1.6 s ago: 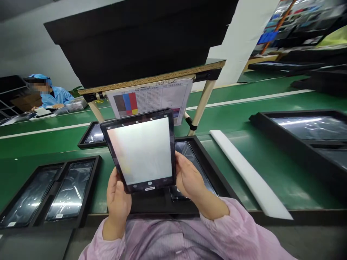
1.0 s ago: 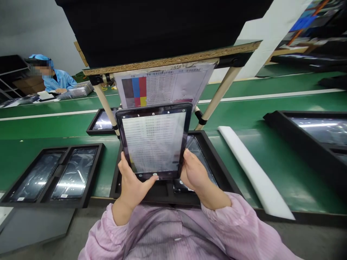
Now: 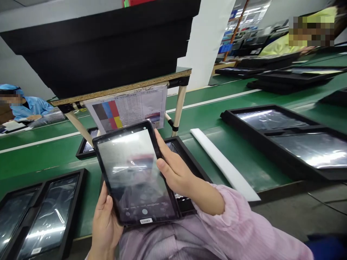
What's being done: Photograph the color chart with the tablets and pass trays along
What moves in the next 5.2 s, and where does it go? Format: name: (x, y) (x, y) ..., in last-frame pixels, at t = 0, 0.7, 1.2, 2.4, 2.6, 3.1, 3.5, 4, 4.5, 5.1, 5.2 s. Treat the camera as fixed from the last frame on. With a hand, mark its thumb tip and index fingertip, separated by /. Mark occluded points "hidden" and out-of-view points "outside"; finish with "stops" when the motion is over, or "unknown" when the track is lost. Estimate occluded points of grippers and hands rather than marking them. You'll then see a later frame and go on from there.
black tablet: (136, 176) (126, 181) (127, 178) stops
black tablet: (176, 170) (176, 170) (171, 169) (130, 159) (130, 159) (138, 174) (158, 172) (174, 173) stops
left hand: (110, 192)/(105, 179) (109, 185)/(107, 178) (126, 191)/(126, 179) (136, 191)/(97, 180) (136, 192)/(98, 181) (108, 189)/(108, 176) (136, 179)/(131, 169) (152, 172)/(147, 164) (118, 184)/(121, 176) (127, 183)/(130, 177) (129, 183)/(133, 177)
right hand: (157, 158)/(155, 129) (182, 171)/(188, 172) (179, 165)/(182, 150) (158, 159)/(146, 164) (159, 159)/(145, 163) (175, 168)/(164, 142) (188, 154)/(183, 132) (192, 149)/(183, 143) (182, 164)/(173, 158) (188, 166)/(182, 167) (192, 165)/(185, 164)

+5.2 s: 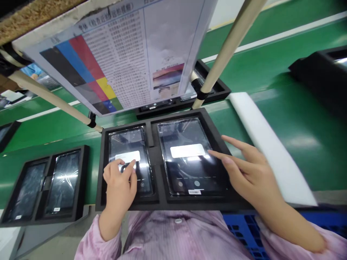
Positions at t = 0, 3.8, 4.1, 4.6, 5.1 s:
white foam strip: (269, 147) hidden (215, 142) (208, 142) (202, 143)
black foam tray: (182, 101) (155, 163) (153, 164) (152, 167) (152, 167)
left hand: (129, 170)/(134, 162) (97, 183)/(97, 168) (93, 185)/(93, 171) (109, 206)/(114, 194) (92, 212)/(99, 199)

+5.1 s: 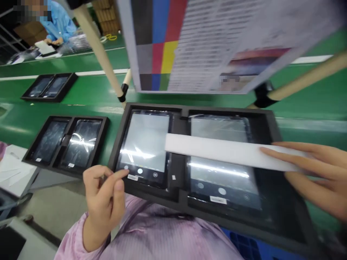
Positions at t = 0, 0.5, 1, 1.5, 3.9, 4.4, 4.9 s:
white foam strip: (244, 154) (247, 156) (266, 164) (302, 183) stops
black tablet: (145, 147) (145, 147) (145, 147) (145, 147) (165, 129) (167, 129) (158, 135)
left hand: (121, 181)/(130, 172) (234, 218)/(237, 198) (149, 190)/(163, 183) (145, 188)/(154, 176) (156, 184)/(108, 150) (160, 183)/(107, 155) (118, 187)/(108, 151)
right hand: (278, 165)/(256, 151) (298, 171)/(263, 150) (316, 177)/(278, 159) (295, 194)/(294, 185) unknown

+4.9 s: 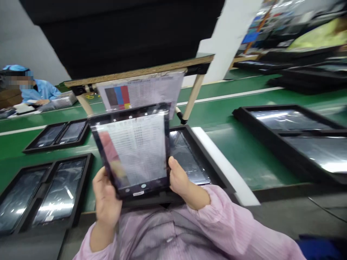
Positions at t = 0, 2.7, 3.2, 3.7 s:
black tablet: (187, 157) (190, 152) (161, 149) (134, 146)

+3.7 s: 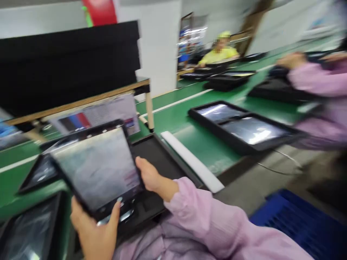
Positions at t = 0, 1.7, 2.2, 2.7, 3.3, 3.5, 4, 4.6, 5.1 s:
black tablet: (98, 172) (114, 174) (124, 188) (156, 169) stops
left hand: (117, 199)/(71, 196) (70, 216)/(81, 193) (90, 205)/(89, 194) (131, 171)/(128, 166) (98, 197)/(102, 186) (93, 197)/(98, 188) (132, 167)/(135, 164) (148, 143)/(153, 144) (142, 144)/(149, 138)

